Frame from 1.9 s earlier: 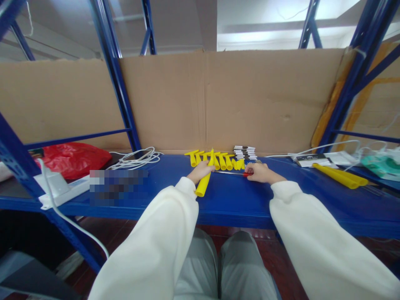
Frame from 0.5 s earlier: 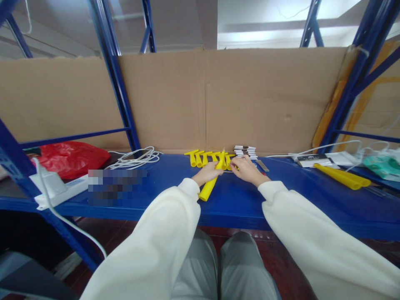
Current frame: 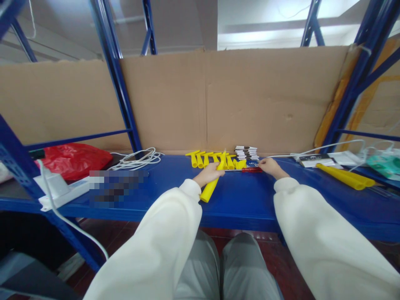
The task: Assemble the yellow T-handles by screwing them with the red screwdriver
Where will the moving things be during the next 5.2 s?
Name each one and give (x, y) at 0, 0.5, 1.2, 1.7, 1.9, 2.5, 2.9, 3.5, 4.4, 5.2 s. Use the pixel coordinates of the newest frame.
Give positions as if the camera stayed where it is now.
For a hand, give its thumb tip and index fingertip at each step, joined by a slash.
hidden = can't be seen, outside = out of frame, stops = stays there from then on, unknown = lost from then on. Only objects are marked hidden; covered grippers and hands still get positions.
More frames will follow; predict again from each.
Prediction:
yellow T-handle: (214, 179) (214, 179) (214, 180) (214, 180) (215, 178) (244, 167) (240, 166) (205, 171) (204, 176) (203, 176)
left hand: (222, 174)/(224, 171) (223, 174)/(224, 172) (223, 174)/(224, 172) (222, 174)/(224, 171) (224, 173)/(225, 171) (250, 161)/(251, 162) (245, 157)/(246, 159) (213, 163)/(215, 158) (209, 170)/(206, 158) (210, 169)/(208, 157)

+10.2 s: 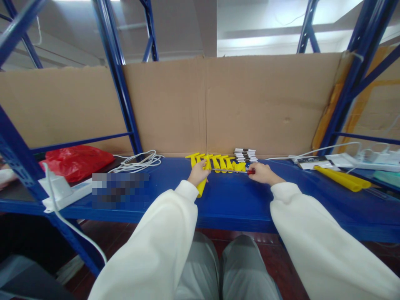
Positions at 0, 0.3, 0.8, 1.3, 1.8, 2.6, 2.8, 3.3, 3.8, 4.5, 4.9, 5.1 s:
yellow T-handle: (204, 178) (204, 178) (213, 177) stops
red screwdriver: (249, 172) (246, 176) (246, 180) stops
left hand: (209, 171)/(207, 158) (211, 169)/(209, 156) (222, 173)/(223, 159) (224, 175)/(228, 161) (225, 176)/(229, 162) (223, 173)/(223, 158) (223, 173)/(224, 159) stops
right hand: (251, 175)/(248, 174) (248, 178)/(246, 179) (233, 167)/(231, 167) (231, 164)/(230, 168) (231, 164)/(231, 170) (254, 167)/(255, 172) (252, 169)/(254, 173) (255, 166)/(256, 171) (256, 165)/(255, 169) (254, 170)/(248, 168) (256, 169)/(250, 171) (258, 169)/(251, 172)

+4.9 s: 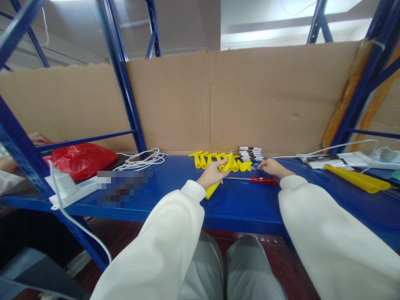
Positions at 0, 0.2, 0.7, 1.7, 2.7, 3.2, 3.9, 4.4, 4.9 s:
yellow T-handle: (219, 178) (219, 177) (219, 178) (249, 166) (227, 170) (227, 173) stops
thin metal blade: hidden hidden hidden hidden hidden (245, 154) (244, 152) (272, 163) (269, 165)
left hand: (230, 174)/(230, 158) (230, 174)/(230, 158) (232, 171)/(230, 155) (253, 157)/(259, 157) (240, 163)/(240, 152) (238, 164)/(237, 155) (235, 164)/(236, 156) (233, 162)/(232, 155) (233, 163)/(231, 154)
right hand: (262, 168)/(255, 170) (263, 168)/(256, 170) (239, 161)/(238, 163) (264, 158)/(268, 158) (249, 160)/(253, 161) (248, 157)/(253, 159) (251, 156)/(258, 158) (269, 154)/(272, 157) (270, 164)/(271, 164)

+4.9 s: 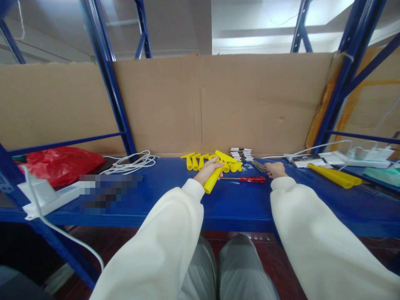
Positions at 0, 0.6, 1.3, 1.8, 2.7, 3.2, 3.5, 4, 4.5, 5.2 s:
yellow T-handle: (216, 173) (217, 166) (219, 172) (220, 171) (213, 167) (211, 167) (210, 167) (208, 170) (230, 163) (207, 146)
small yellow plastic plate: hidden hidden (238, 170) (234, 163) (234, 160) (237, 164) stops
left hand: (225, 164)/(223, 155) (223, 166)/(228, 149) (222, 177)/(240, 171) (226, 171)/(234, 160) (220, 166)/(222, 158) (216, 165)/(218, 157) (216, 166)/(218, 157) (218, 169)/(224, 163) (226, 173)/(227, 161) (201, 152)/(196, 146)
right hand: (260, 164)/(261, 165) (258, 160)/(257, 162) (237, 165)/(231, 160) (237, 163)/(231, 163) (240, 161)/(242, 159) (241, 162)/(239, 162) (238, 163)/(236, 162) (232, 155)/(232, 159) (241, 152)/(245, 149) (242, 151)/(247, 146)

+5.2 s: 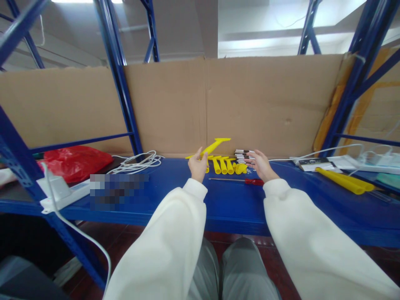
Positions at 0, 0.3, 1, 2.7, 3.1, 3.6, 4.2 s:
yellow T-handle: (211, 148) (190, 152) (183, 162) (187, 161) stops
yellow T-handle: (343, 181) (343, 181) (343, 181) (343, 181) (343, 181) (341, 179) (330, 167)
left hand: (205, 153)/(201, 147) (187, 157)/(183, 157) (191, 165)/(189, 160) (189, 167)/(190, 160) (193, 160)/(197, 157) stops
right hand: (246, 152)/(252, 148) (246, 154)/(250, 150) (245, 156)/(248, 153) (244, 158)/(246, 155) (248, 158)/(248, 156) (327, 174)/(332, 170) (311, 164)/(319, 166)

